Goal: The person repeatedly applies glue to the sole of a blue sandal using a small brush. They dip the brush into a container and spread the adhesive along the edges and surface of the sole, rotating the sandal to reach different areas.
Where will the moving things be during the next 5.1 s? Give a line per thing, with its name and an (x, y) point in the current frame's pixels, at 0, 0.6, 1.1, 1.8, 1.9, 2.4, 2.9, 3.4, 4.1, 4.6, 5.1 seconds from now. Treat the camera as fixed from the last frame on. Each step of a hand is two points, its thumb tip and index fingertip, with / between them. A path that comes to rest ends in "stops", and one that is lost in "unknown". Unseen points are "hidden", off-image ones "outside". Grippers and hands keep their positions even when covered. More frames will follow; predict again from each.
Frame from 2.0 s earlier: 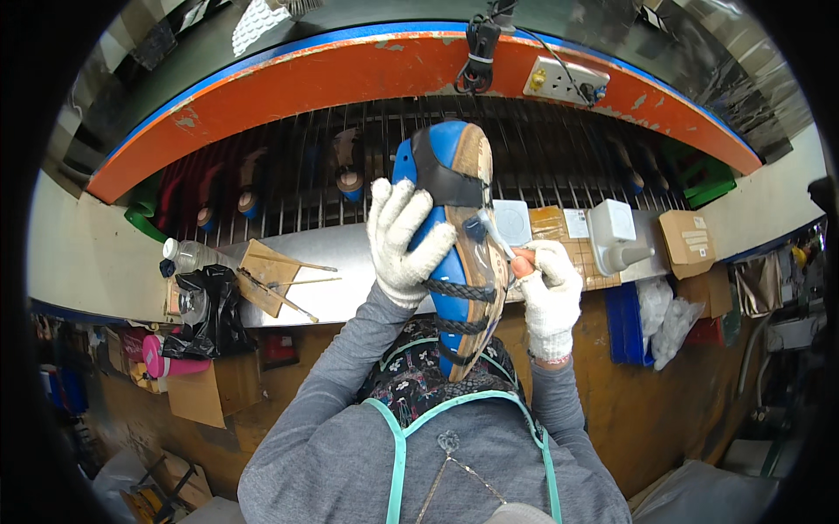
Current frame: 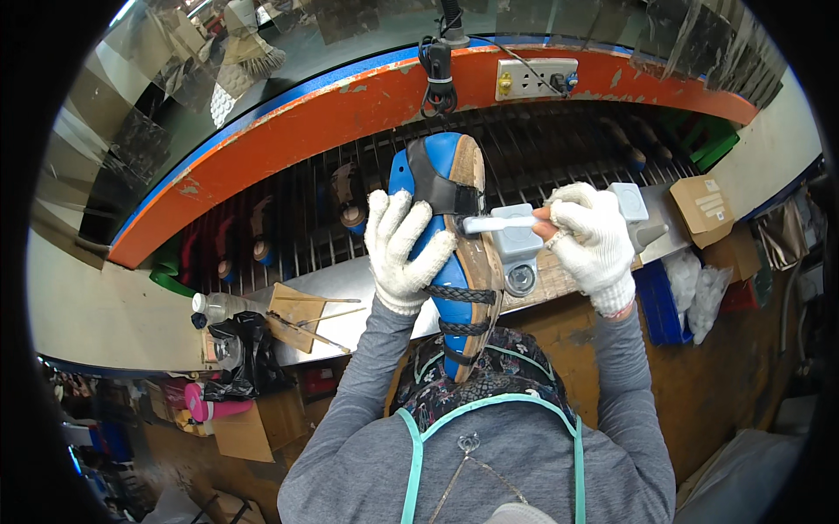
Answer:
sandal with black straps on a blue last: (454, 249) (432, 237) (429, 235) (424, 241) (422, 242) (414, 242) (422, 241) (431, 241) (427, 241) (440, 244) (469, 250)
white glue brush: (502, 223) (494, 250) (493, 247) (500, 282) (497, 275) (486, 263) (494, 292) (503, 288) (494, 250) (500, 277) (498, 243)
left hand: (445, 250)/(455, 238) (427, 233)/(428, 219) (428, 231)/(404, 213) (425, 236)/(411, 218) (422, 238)/(412, 219) (413, 238)/(400, 219) (418, 233)/(400, 208) (425, 231)/(406, 204) (425, 233)/(401, 207) (432, 240)/(412, 209) (474, 271)/(448, 231)
right hand: (541, 232)/(546, 217) (528, 257)/(531, 245) (524, 251)/(521, 248) (520, 302)/(521, 295) (520, 297)/(523, 289) (511, 280)/(516, 270) (513, 297)/(517, 290) (522, 309)/(520, 307) (519, 269)/(523, 260) (516, 289)/(516, 280) (519, 254)/(522, 242)

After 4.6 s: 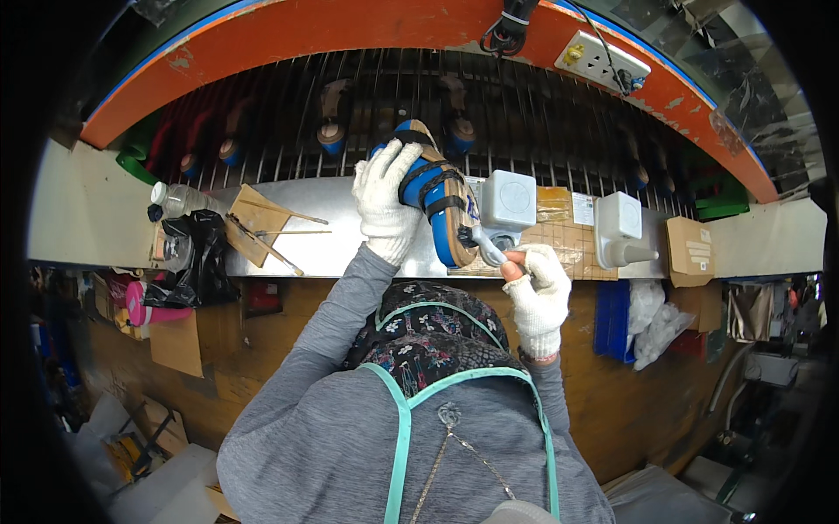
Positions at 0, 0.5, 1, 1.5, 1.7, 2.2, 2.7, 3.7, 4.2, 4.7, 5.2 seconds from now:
sandal with black straps on a blue last: (435, 194) (459, 208) (481, 218) (499, 237) (503, 240) (496, 255) (380, 223) (459, 224) (460, 231) (463, 221) (464, 218)
white glue brush: (490, 249) (500, 214) (508, 197) (530, 210) (536, 216) (526, 217) (514, 260) (522, 218) (509, 186) (509, 161) (510, 193)
left hand: (427, 186)/(418, 147) (457, 232)/(443, 182) (489, 288)/(491, 228) (504, 302)/(513, 255) (505, 304)/(518, 262) (487, 315)/(513, 274) (350, 194)/(391, 185) (429, 199)/(454, 191) (452, 223)/(444, 191) (453, 213)/(449, 183) (446, 192)/(457, 178)
right hand: (503, 267)/(505, 258) (518, 233)/(526, 221) (530, 214)/(534, 202) (550, 219)/(554, 208) (555, 223)/(560, 211) (546, 230)/(549, 223) (523, 278)/(526, 281) (538, 245)/(544, 236) (531, 221)/(540, 213) (531, 189)/(540, 182) (533, 216)/(541, 202)

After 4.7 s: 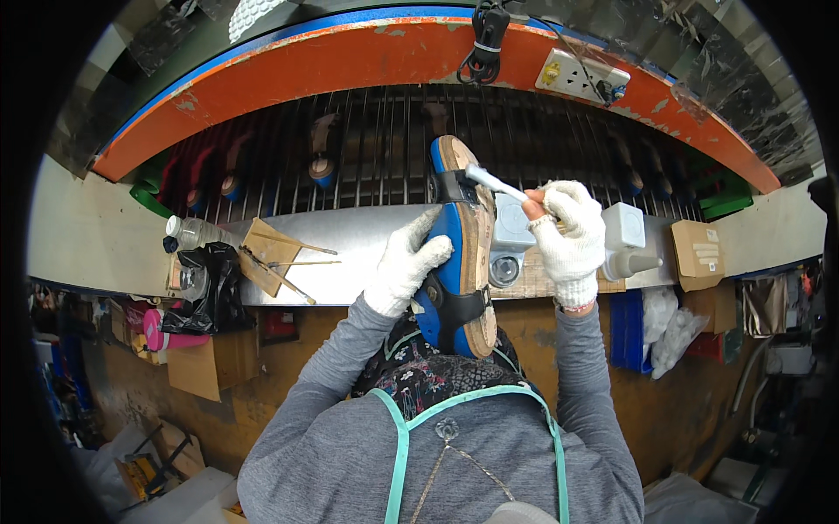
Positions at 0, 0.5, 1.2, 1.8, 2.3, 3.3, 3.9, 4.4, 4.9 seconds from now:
sandal with black straps on a blue last: (460, 246) (461, 243) (453, 227) (461, 241) (433, 245) (441, 254) (464, 300) (467, 304) (451, 228)
white glue brush: (498, 185) (503, 216) (496, 264) (512, 210) (504, 292) (490, 272) (482, 272) (498, 280) (471, 257)
left hand: (449, 240)/(446, 210) (441, 220)/(453, 205) (430, 199)/(446, 189) (430, 206)/(452, 198) (417, 214)/(419, 208) (421, 203)/(453, 214) (473, 294)/(487, 259) (480, 246)/(508, 241) (412, 201)/(461, 207)
right hand: (522, 210)/(530, 202) (527, 235)/(533, 222) (519, 280)/(528, 268) (528, 247)/(533, 240) (528, 307)/(533, 296) (509, 279)/(509, 266) (504, 269)/(504, 251) (523, 269)/(523, 254) (509, 280)/(515, 276)

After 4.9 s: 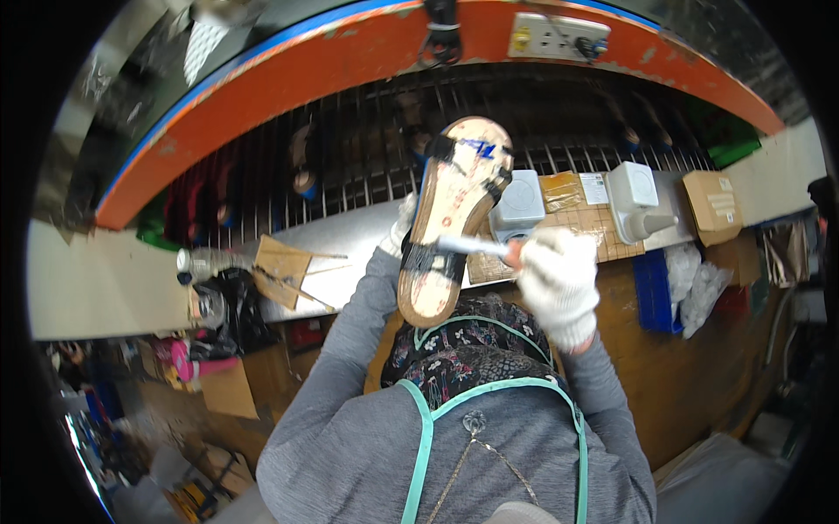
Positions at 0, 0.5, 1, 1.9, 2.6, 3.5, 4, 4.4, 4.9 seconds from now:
sandal with black straps on a blue last: (452, 216) (467, 223) (468, 221) (545, 158) (530, 136) (528, 146) stops
white glue brush: (472, 245) (550, 188) (530, 214) (607, 175) (560, 123) (549, 247) (521, 251) stops
wooden-handled brush with dark tip: (298, 290) (298, 290) (298, 290) (298, 290) (298, 290) (298, 290) (298, 290) (284, 280) (278, 285)
left hand: (407, 196)/(460, 192) (517, 190)/(511, 164) (431, 187)/(469, 196) (462, 162)/(464, 161) (380, 276)/(380, 278) (333, 290)/(332, 291) (307, 298)/(290, 293) (316, 295)/(297, 290) (316, 294)/(295, 290)
right hand: (515, 263)/(520, 258) (567, 217)/(577, 212) (557, 221)/(561, 219) (580, 179)/(578, 171) (544, 148)/(559, 144) (559, 253)/(562, 242) (350, 306)/(346, 296) (315, 287)/(307, 272) (314, 299)/(307, 289)

